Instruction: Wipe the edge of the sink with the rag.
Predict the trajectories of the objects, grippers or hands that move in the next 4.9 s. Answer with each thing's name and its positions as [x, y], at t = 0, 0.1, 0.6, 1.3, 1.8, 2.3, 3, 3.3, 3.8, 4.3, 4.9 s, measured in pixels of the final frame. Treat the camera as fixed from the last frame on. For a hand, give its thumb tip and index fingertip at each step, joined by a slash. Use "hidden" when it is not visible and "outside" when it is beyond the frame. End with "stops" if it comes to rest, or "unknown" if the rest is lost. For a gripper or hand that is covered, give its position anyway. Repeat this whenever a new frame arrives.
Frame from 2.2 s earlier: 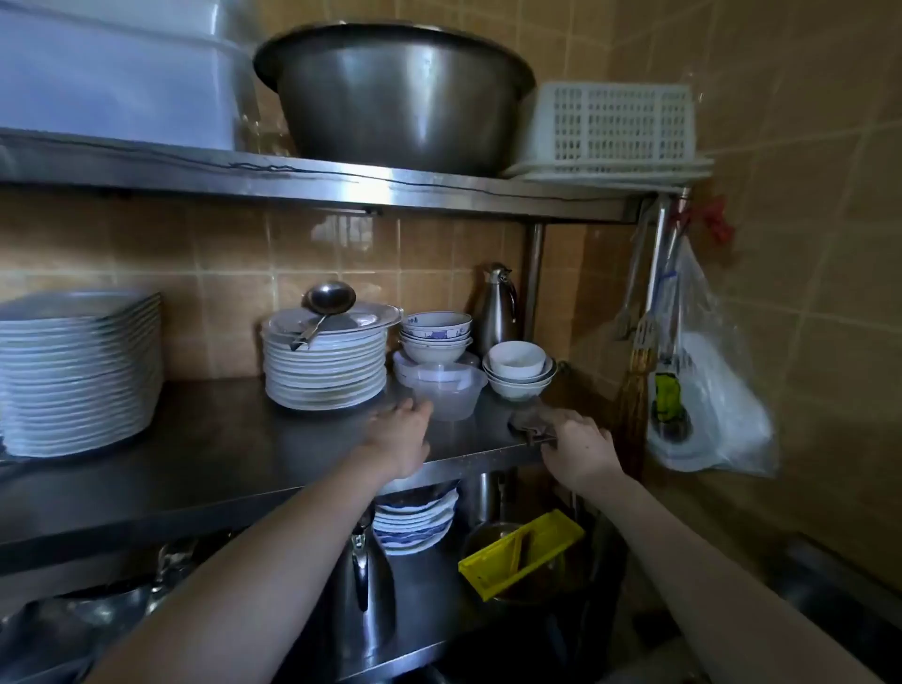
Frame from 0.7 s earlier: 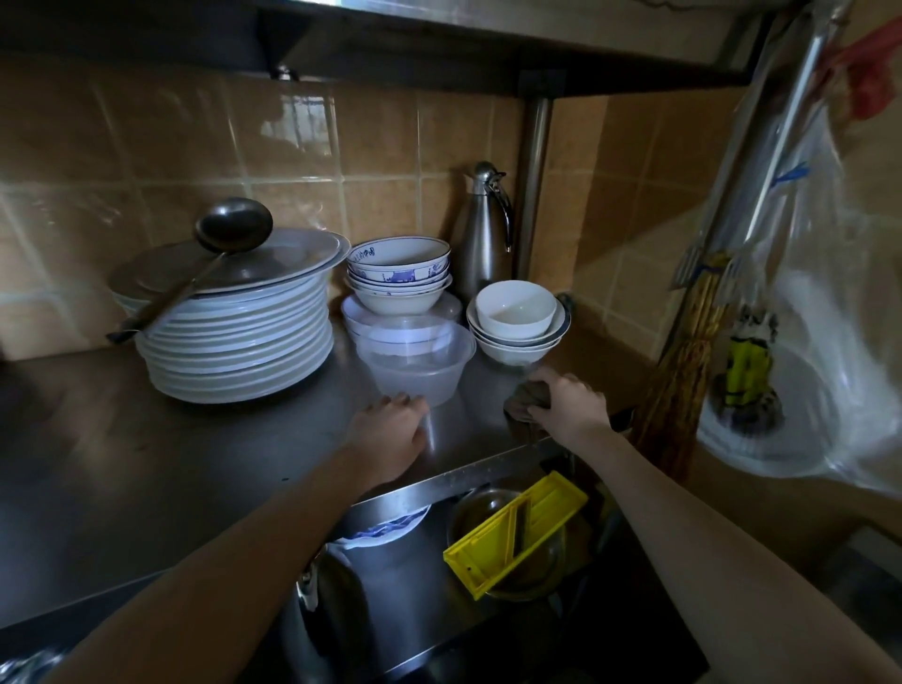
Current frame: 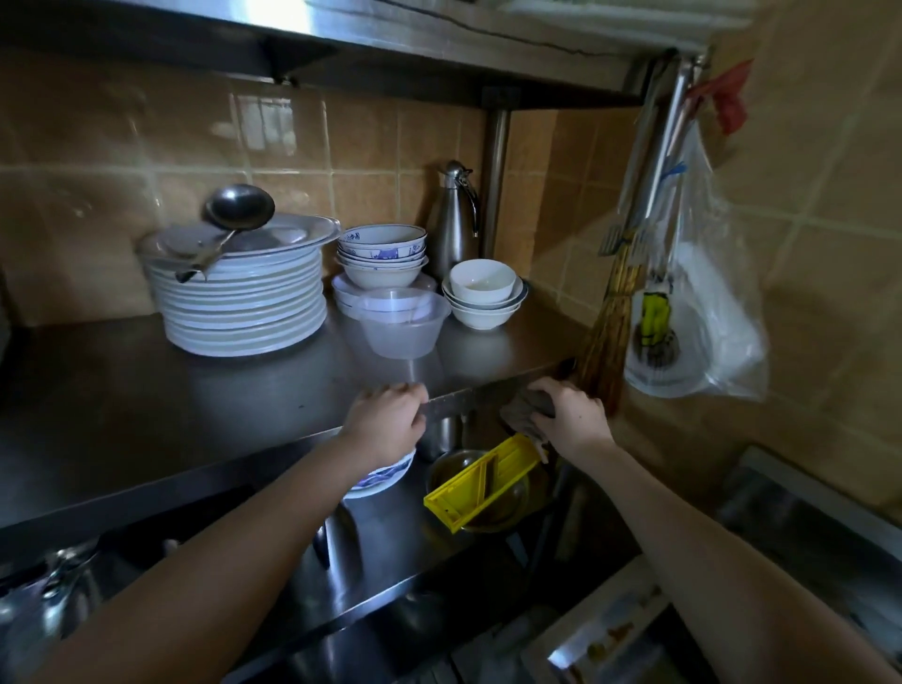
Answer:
brown rag: [526, 412] [537, 423] [601, 517] [601, 647] [582, 669] [607, 627] [583, 655] [581, 668] [576, 666] [612, 639] [629, 610]
left hand: [420, 410]/[421, 400] [428, 424]/[429, 410] [478, 486]/[478, 470] [511, 618]/[507, 595] [540, 669]/[525, 636] [547, 669]/[526, 644] [544, 670]/[526, 654] [544, 671]/[526, 652] [545, 671]/[525, 648] [546, 670]/[526, 648] [562, 657]/[534, 613]
right hand: [535, 414]/[530, 389] [549, 426]/[542, 399] [618, 517]/[608, 489] [616, 643]/[606, 607] outside/[583, 650] [619, 644]/[612, 606] [595, 663]/[588, 627] [590, 683]/[585, 647] [584, 675]/[580, 635] [617, 651]/[614, 613] [638, 626]/[632, 585]

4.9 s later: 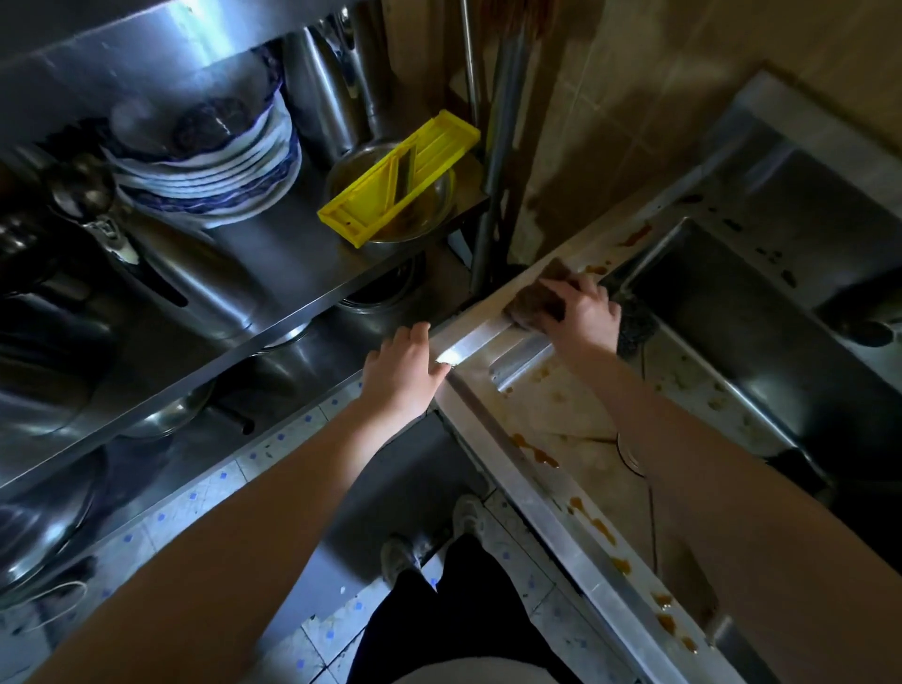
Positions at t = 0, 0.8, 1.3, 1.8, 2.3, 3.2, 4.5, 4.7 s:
brown rag: [536, 303] [595, 260] [577, 275] [633, 231] [663, 212] [748, 240] [737, 234] [742, 235]
left hand: [448, 357]/[424, 320] [503, 312]/[485, 278] [529, 295]/[517, 268] [556, 260]/[547, 236] [594, 239]/[592, 219] [631, 230]/[652, 196] stops
right hand: [543, 317]/[544, 279] [610, 265]/[601, 242] [573, 288]/[583, 261] [628, 246]/[635, 218] [663, 225]/[668, 196] [737, 258]/[750, 230] [721, 254]/[736, 231] [733, 261]/[744, 234]

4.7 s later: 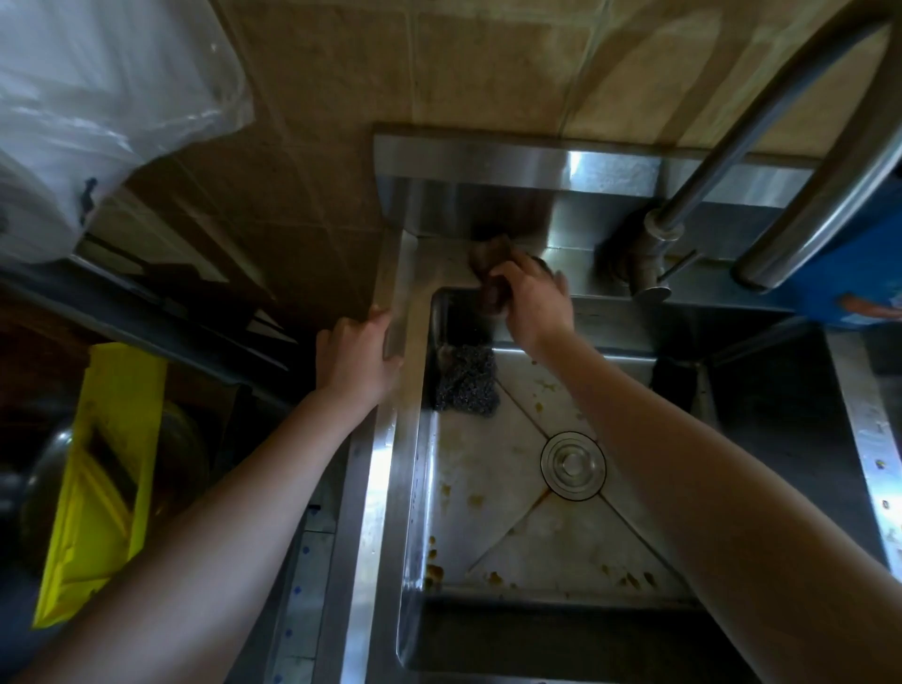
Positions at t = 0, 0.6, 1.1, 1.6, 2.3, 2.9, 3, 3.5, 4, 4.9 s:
brown rag: [493, 275] [516, 270] [490, 276] [562, 277] [419, 300] [400, 423] [400, 450] [390, 549] [401, 394] [576, 261]
left hand: [403, 353]/[392, 309] [402, 352]/[392, 307] [401, 352]/[392, 312] [400, 351]/[390, 309] [362, 399]/[348, 366] [338, 527]/[329, 494] [342, 553]/[334, 518] [336, 593]/[333, 557] [348, 487]/[342, 454] [395, 348]/[384, 318]
right hand: [507, 304]/[494, 271] [517, 305]/[521, 264] [487, 305]/[496, 262] [547, 299]/[579, 267] [431, 322]/[414, 296] [423, 452]/[397, 428] [428, 477]/[397, 454] [424, 573]/[389, 550] [418, 428]/[396, 387] [575, 308]/[584, 266]

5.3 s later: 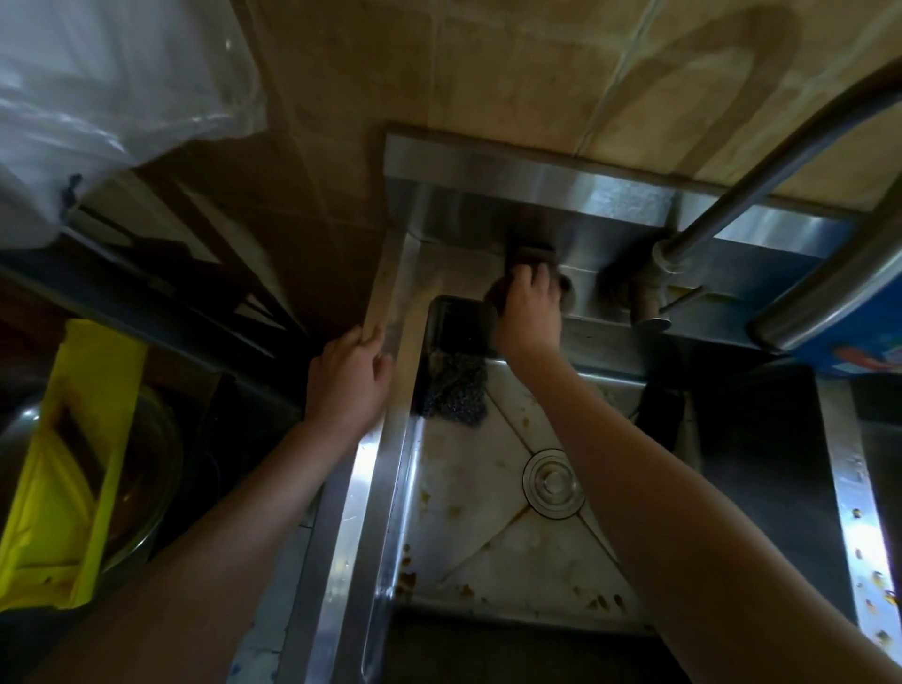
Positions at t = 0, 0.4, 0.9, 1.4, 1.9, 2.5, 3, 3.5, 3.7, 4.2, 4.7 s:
brown rag: [519, 285] [528, 286] [466, 279] [389, 360] [368, 515] outside outside outside outside outside outside
left hand: [384, 354]/[380, 327] [385, 352]/[380, 326] [367, 383]/[357, 337] [318, 485]/[312, 439] [309, 653]/[296, 592] outside outside/[325, 658] outside/[323, 672] outside/[320, 674] outside/[334, 680] outside/[388, 683]
right hand: [509, 312]/[521, 273] [517, 320]/[534, 282] [464, 301]/[465, 273] [406, 382]/[387, 360] [401, 549]/[374, 518] outside outside outside outside outside outside

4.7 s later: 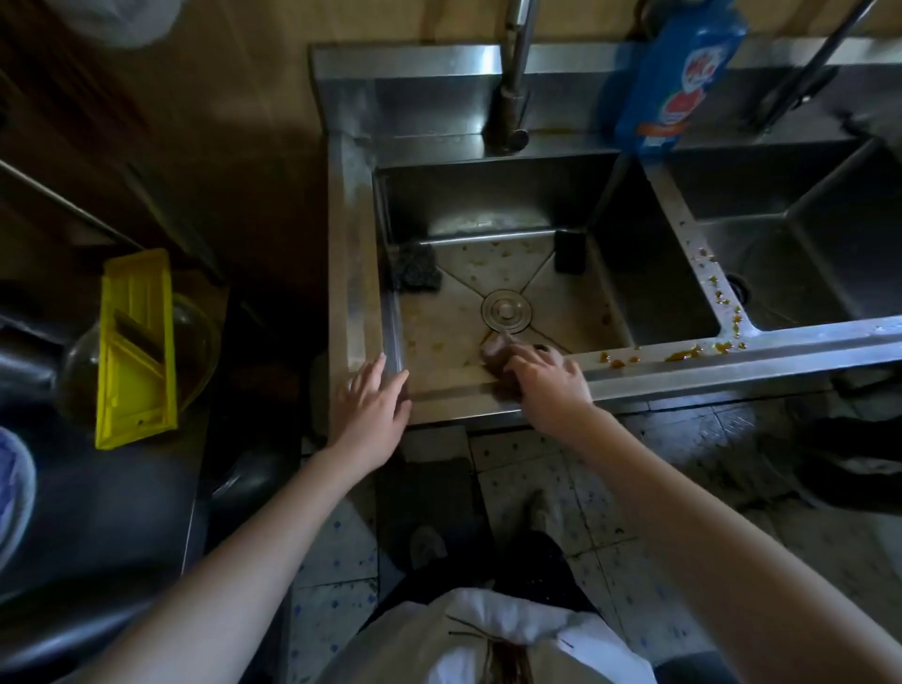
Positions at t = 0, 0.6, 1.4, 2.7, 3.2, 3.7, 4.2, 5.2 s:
brown rag: [503, 360] [504, 363] [588, 356] [512, 360] [494, 361] [612, 350] [681, 338] [721, 326]
left hand: [407, 396]/[404, 365] [450, 400]/[441, 367] [507, 391]/[495, 357] [433, 390]/[415, 360] [423, 392]/[410, 361] [492, 385]/[475, 356] [601, 372]/[579, 346] [624, 358]/[604, 336]
right hand: [514, 397]/[503, 363] [514, 403]/[503, 363] [588, 394]/[582, 351] [510, 401]/[505, 365] [493, 401]/[491, 369] [608, 380]/[604, 351] [683, 375]/[674, 346] [767, 357]/[724, 337]

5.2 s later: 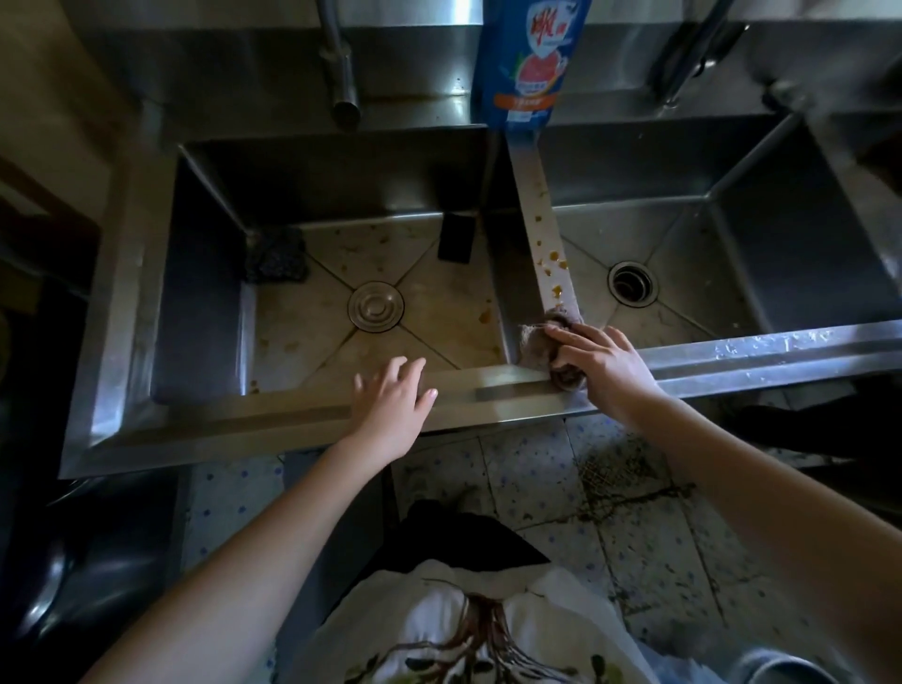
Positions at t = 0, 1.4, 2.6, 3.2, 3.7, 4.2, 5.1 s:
brown rag: [552, 348] [539, 236] [524, 199] [513, 166] [510, 169] [524, 194] [523, 181]
left hand: [432, 385]/[421, 357] [518, 334]/[492, 315] [545, 281]/[521, 263] [536, 287]/[511, 259] [522, 285]/[497, 258] [548, 289]/[523, 264] [536, 322]/[509, 300]
right hand: [595, 385]/[553, 361] [573, 257]/[541, 251] [549, 221]/[529, 207] [529, 191]/[518, 174] [530, 192]/[516, 174] [541, 222]/[529, 204] [543, 204]/[523, 192]

